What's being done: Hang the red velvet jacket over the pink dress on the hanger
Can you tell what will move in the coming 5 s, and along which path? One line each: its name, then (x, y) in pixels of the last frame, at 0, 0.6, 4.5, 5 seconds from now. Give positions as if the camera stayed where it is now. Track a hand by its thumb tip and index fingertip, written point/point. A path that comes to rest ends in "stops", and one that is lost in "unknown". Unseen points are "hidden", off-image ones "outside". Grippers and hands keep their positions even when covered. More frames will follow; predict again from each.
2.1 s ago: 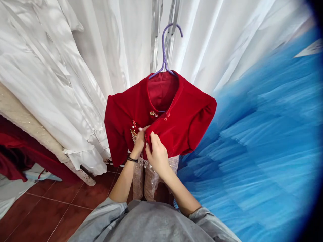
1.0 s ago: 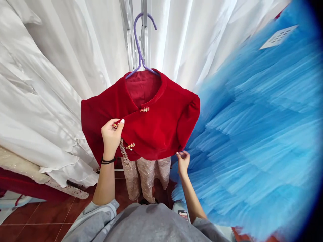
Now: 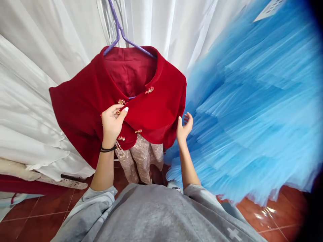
red velvet jacket: (126, 108) (131, 108) (145, 178) (145, 178)
pink brocade dress: (141, 159) (141, 159) (140, 172) (138, 173)
left hand: (127, 108)/(125, 107) (117, 89)/(115, 92) unknown
right hand: (179, 118)/(183, 116) (144, 149)/(144, 150) (157, 161)/(161, 164) (160, 157)/(160, 159)

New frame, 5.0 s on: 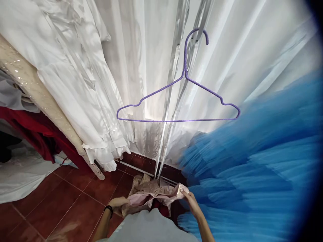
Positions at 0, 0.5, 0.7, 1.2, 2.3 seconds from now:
pink brocade dress: (151, 194) (155, 185) (156, 177) (151, 165) (176, 154)
right hand: (180, 190)/(180, 193) (186, 173)/(185, 171) (192, 166)/(194, 163) (191, 163)/(197, 154) unknown

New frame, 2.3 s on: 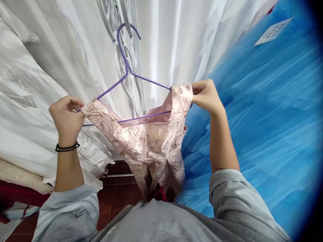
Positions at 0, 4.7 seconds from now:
red velvet jacket: (159, 194) (139, 176)
pink brocade dress: (151, 148) (138, 144)
left hand: (86, 106)/(83, 104) (101, 153)/(106, 144)

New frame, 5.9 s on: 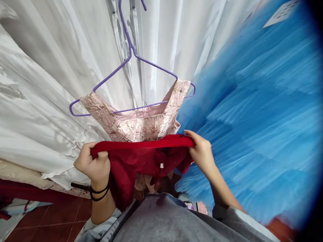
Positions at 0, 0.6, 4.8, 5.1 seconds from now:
red velvet jacket: (141, 160) (159, 172) (159, 101) (150, 102)
left hand: (101, 146)/(100, 147) (166, 147)/(167, 147) (97, 114)/(84, 107) (118, 111)/(113, 106)
right hand: (192, 146)/(182, 132) (162, 167)/(162, 156) (185, 108)/(184, 112) (186, 105)/(187, 114)

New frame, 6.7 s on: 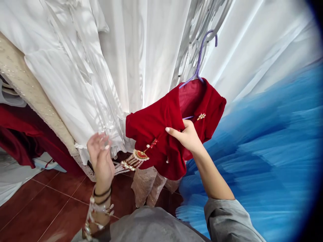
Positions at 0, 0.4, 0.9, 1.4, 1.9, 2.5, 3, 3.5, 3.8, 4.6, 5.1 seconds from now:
red velvet jacket: (172, 124) (166, 123) (164, 129) (172, 125) (179, 119) (178, 123) (179, 121) (178, 120) (180, 118) (179, 120) (185, 126)
left hand: (114, 145)/(105, 133) (131, 137)/(131, 136) (122, 139)/(123, 125) (142, 114)/(138, 104) (134, 104)/(131, 95) (163, 109)/(165, 91) (174, 107)/(174, 91) unknown
right hand: (165, 126)/(168, 127) (161, 122)/(158, 123) (162, 140)/(157, 125) (181, 122)/(180, 121) (186, 125)/(198, 113) (178, 126)/(186, 111) (208, 103)/(215, 88) (209, 86)/(209, 93) (195, 114)/(205, 99) (184, 126)/(195, 108) (163, 129)/(166, 114)

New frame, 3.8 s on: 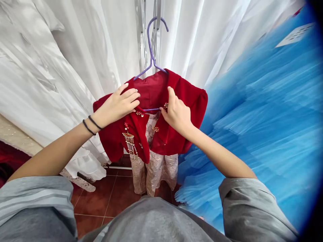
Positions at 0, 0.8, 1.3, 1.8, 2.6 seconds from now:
red velvet jacket: (151, 111) (151, 113) (158, 118) (153, 114) (151, 116)
left hand: (136, 108)/(140, 106) (140, 117)/(144, 107) (154, 84)/(153, 91) (143, 112)/(137, 109) (126, 114)/(127, 110)
right hand: (165, 104)/(171, 88) (158, 118)/(164, 99) (135, 124)/(136, 110) (134, 154)/(137, 141) (185, 152)/(187, 151)

